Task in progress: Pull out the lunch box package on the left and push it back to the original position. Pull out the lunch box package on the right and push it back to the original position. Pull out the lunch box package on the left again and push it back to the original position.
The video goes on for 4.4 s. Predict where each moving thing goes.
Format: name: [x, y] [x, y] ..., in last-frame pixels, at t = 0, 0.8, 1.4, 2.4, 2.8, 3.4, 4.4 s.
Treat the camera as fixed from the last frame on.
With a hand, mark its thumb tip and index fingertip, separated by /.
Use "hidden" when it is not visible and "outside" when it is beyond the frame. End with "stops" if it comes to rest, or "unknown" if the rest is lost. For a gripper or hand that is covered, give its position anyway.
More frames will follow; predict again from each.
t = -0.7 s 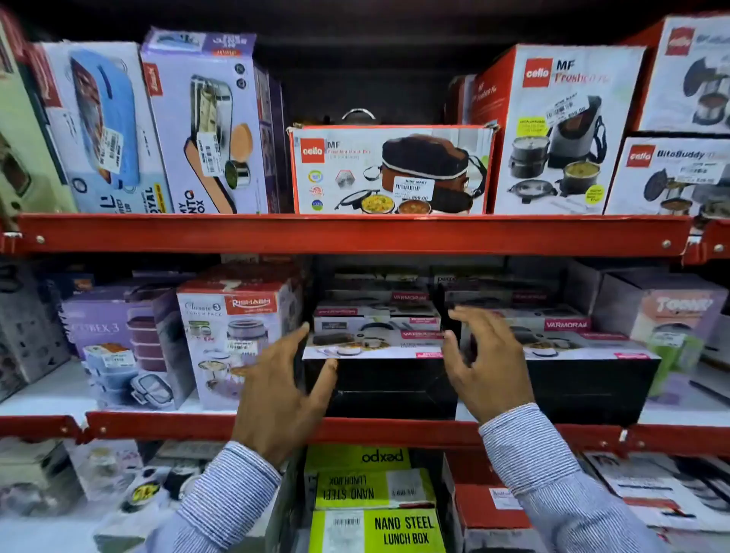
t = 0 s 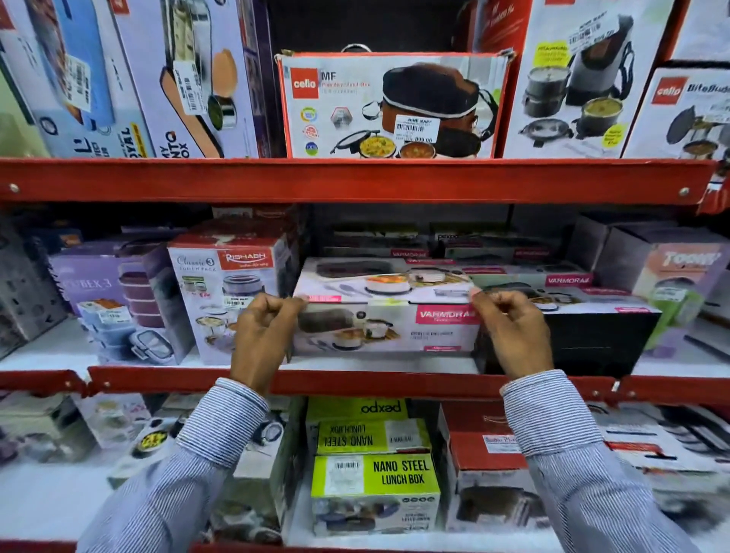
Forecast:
Varmora lunch box package: [386, 308] [377, 331] [373, 331] [373, 331] [373, 331] [373, 331] [379, 334]
Varmora lunch box package: [576, 331] [576, 331] [576, 331] [558, 327] [553, 333] stops
left hand: [299, 298]/[289, 316] [294, 358]/[292, 335] [536, 328]/[489, 330] [485, 365]/[481, 334] [492, 363]/[472, 331] [479, 373]/[467, 342] [320, 365]/[300, 330]
right hand: [473, 291]/[478, 304] [456, 367]/[459, 352] [638, 326]/[657, 322] [620, 370]/[629, 339] [620, 367]/[627, 340] [640, 358]/[657, 337] [437, 370]/[455, 345]

